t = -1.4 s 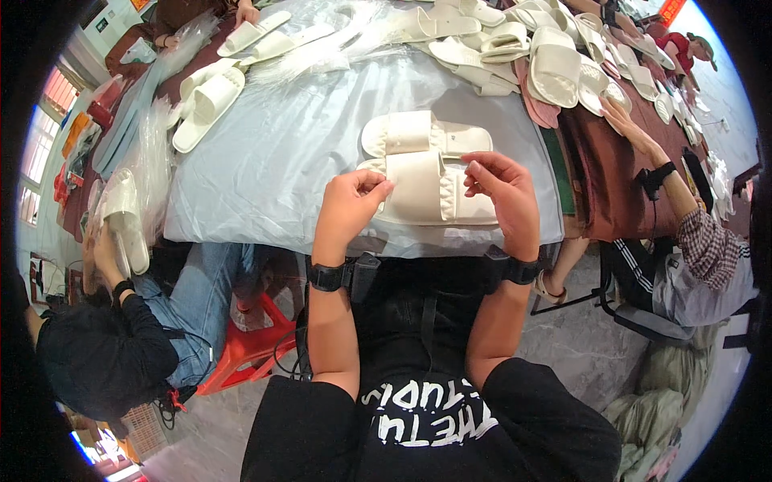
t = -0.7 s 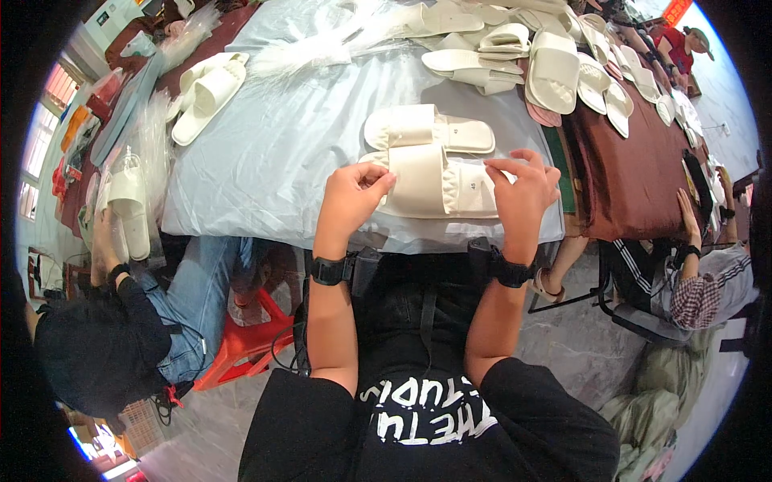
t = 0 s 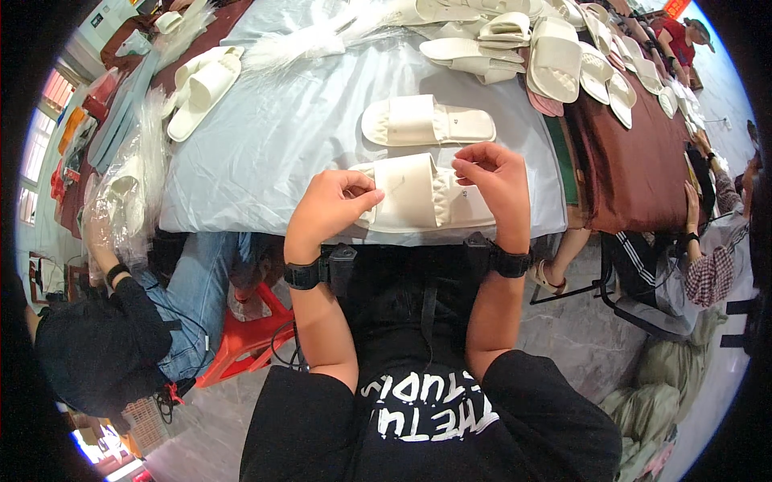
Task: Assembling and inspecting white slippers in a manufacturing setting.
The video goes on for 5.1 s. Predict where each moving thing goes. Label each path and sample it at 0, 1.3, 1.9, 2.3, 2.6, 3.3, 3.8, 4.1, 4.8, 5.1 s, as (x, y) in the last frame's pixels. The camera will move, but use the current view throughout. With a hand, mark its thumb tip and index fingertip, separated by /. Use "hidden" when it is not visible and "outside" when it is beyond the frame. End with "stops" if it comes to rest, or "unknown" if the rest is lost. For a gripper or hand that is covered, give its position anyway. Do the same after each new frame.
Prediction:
white slipper: (416, 194) (434, 161) stops
left hand: (379, 196)/(372, 194) (388, 174)/(385, 167) (374, 171)/(370, 171) (366, 159)/(364, 160) (360, 154)/(359, 154) (371, 156)/(369, 156) (386, 163)/(383, 161) stops
right hand: (457, 161)/(457, 158) (432, 158)/(440, 129) (434, 157)/(447, 123) (434, 155)/(442, 128) (483, 134)/(481, 124) (493, 153)/(484, 141) (485, 130)/(482, 109) (531, 127)/(518, 105) (464, 158)/(464, 155) (453, 155)/(453, 137)

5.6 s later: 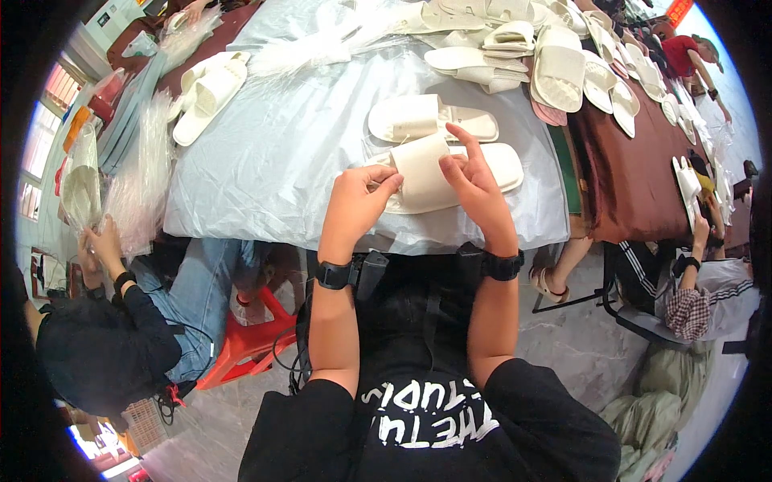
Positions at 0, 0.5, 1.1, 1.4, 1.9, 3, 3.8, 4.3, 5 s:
white slipper: (437, 174) (434, 175) (437, 174) (445, 174) (439, 177) (446, 177) (450, 174) (437, 178) (413, 179)
white slipper: (431, 119) (431, 119) (431, 119) (431, 119) (431, 119) (431, 119) (431, 119) (431, 119) (394, 111)
left hand: (397, 178)/(395, 175) (399, 179)/(401, 181) (387, 163)/(386, 167) (391, 158)/(395, 157) (394, 157)/(394, 146) (406, 173)/(404, 170) (383, 174)/(381, 140) (392, 181)/(390, 140) (348, 186)/(347, 161)
right hand: (441, 160)/(447, 128) (436, 155)/(436, 130) (426, 167)/(439, 129) (405, 175)/(409, 164) (418, 163)/(419, 158) (420, 169)/(421, 164) (460, 147)/(463, 132) (435, 166)/(442, 143) (387, 146)/(405, 113)

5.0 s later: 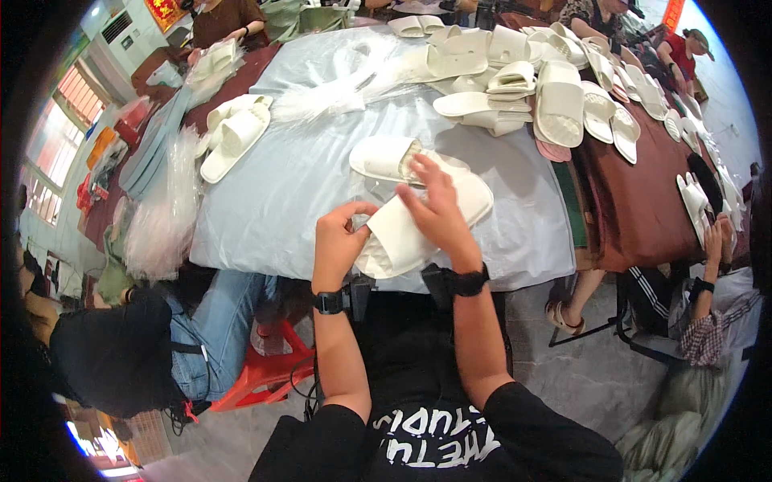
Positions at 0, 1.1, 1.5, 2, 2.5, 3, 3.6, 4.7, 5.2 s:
white slipper: (420, 224) (299, 197) (266, 209) (158, 256) stops
white slipper: (403, 161) (259, 196) (226, 215) (214, 212) stops
white slipper: (558, 82) (562, 83) (558, 101) (513, 151) (430, 194) (426, 193) (426, 197) (438, 192) (409, 199)
white slipper: (560, 110) (559, 112) (558, 135) (529, 189) (450, 233) (450, 239) (450, 238) (466, 227) (428, 247)
left hand: (364, 229)/(363, 206) (272, 230)/(256, 218) (244, 243)/(229, 234) (277, 202)/(303, 188) (391, 192)/(415, 205) (438, 223)/(440, 239) (404, 225)/(408, 243) (522, 264)/(515, 246) (448, 243)/(430, 211)
right hand: (398, 193)/(415, 161) (561, 99)/(577, 83) (562, 119)/(574, 108) (542, 151)/(546, 147) (458, 206)/(463, 189) (444, 214)/(442, 201) (555, 186)/(546, 182) (504, 190)/(494, 192) (458, 206)/(452, 205)

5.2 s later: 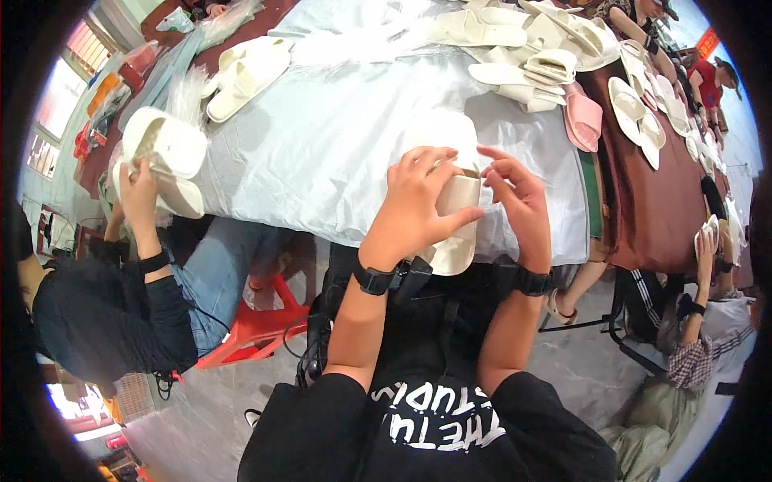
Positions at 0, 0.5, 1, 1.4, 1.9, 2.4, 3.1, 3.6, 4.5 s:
white slipper: (444, 157) (447, 167) (382, 167) (407, 186) (455, 223) (466, 218) (488, 226) stops
white slipper: (450, 211) (446, 222) (507, 198) (510, 151) (471, 160) (471, 160) (471, 160) (471, 160) (479, 160)
left hand: (477, 209)/(461, 174) (447, 171)/(443, 160) (394, 154)/(374, 139) (390, 162)/(368, 136) (451, 227)/(434, 176) (454, 213)/(432, 147) (464, 196)/(473, 182) (436, 164)/(438, 148) (422, 161)/(427, 145)
right hand: (491, 173)/(484, 171) (468, 186)/(464, 189) (549, 175)/(539, 178) (538, 159)/(525, 156) (474, 176)/(464, 179) (502, 175)/(502, 174) (470, 192)/(473, 191) (522, 191)/(523, 189) (486, 171)/(483, 161)

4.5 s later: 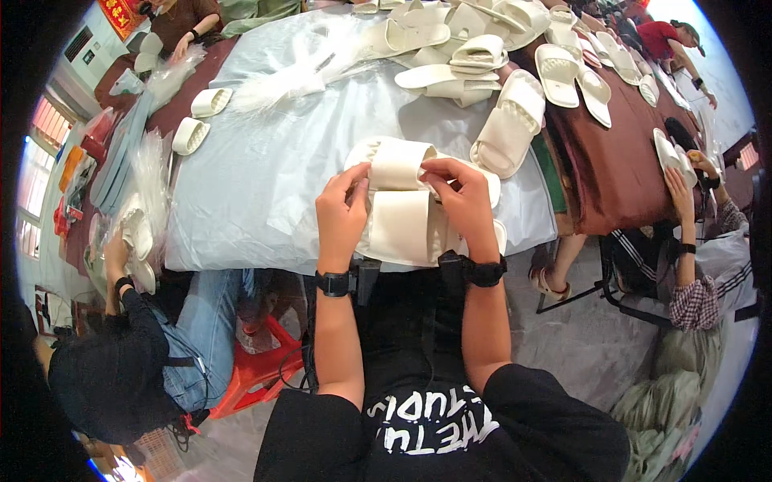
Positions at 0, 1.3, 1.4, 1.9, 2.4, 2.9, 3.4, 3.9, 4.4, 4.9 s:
white slipper: (416, 228) (419, 219) (413, 213) (398, 221) (397, 214) (399, 212) (417, 235) stops
left hand: (366, 182)/(368, 165) (418, 230)/(402, 180) (409, 220)/(383, 178) (353, 215)/(356, 203) (345, 197)/(343, 190) (346, 187)/(342, 185) (377, 199)/(370, 187) (405, 200)/(367, 146) (370, 180)/(372, 173) (353, 175)/(357, 172)
right hand: (430, 177)/(425, 167) (462, 192)/(458, 186) (450, 192)/(449, 187) (415, 209)/(412, 200) (416, 192)/(412, 184) (421, 179)/(419, 165) (371, 206)/(371, 196) (378, 192)/(371, 178) (379, 176)/(381, 172) (378, 182)/(378, 182)

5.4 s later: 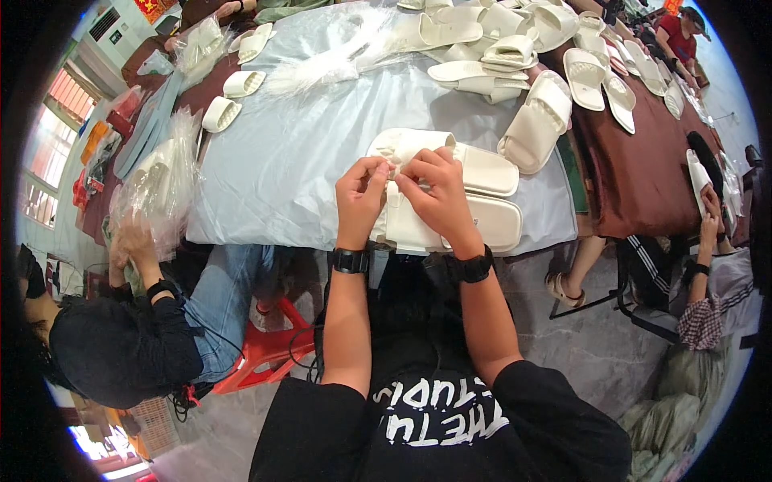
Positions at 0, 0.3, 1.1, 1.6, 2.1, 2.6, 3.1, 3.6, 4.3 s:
white slipper: (442, 221) (442, 221) (442, 221) (442, 221) (442, 221) (442, 221) (435, 219) (429, 223) (325, 165)
white slipper: (443, 160) (443, 160) (443, 160) (443, 160) (443, 160) (443, 160) (437, 159) (433, 170) (274, 158)
left hand: (385, 165)/(389, 166) (385, 167)/(391, 170) (389, 170)/(394, 170) (389, 172)/(395, 175) (391, 176)/(397, 178) (393, 182)/(396, 186) (392, 180)/(397, 145) (372, 219)/(406, 169) (282, 186)/(277, 169)
right hand: (399, 178)/(404, 182) (398, 181)/(403, 184) (399, 180)/(403, 183) (399, 182)/(403, 184) (399, 183)/(404, 185) (400, 183)/(406, 184) (477, 149)/(486, 137) (514, 168)/(546, 137) (519, 167)/(543, 140)

